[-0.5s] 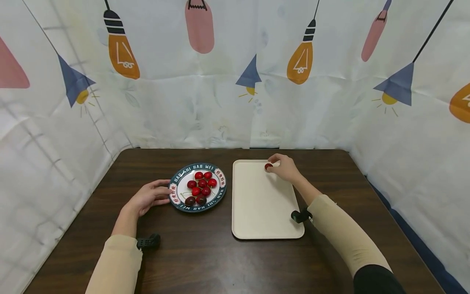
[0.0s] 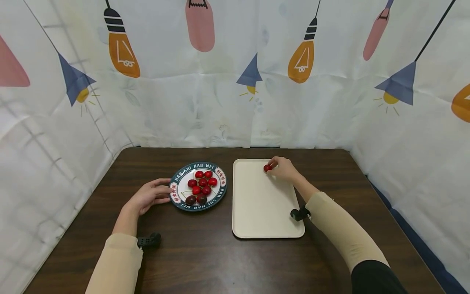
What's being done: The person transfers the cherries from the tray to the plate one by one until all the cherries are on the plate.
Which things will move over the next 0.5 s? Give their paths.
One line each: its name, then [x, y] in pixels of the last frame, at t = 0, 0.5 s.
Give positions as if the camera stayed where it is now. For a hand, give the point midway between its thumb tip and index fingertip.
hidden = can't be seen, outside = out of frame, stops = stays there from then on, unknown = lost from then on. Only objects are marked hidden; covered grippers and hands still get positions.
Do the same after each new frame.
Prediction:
red cherry: [268, 167] [256, 168]
right hand: [261, 169] [249, 171]

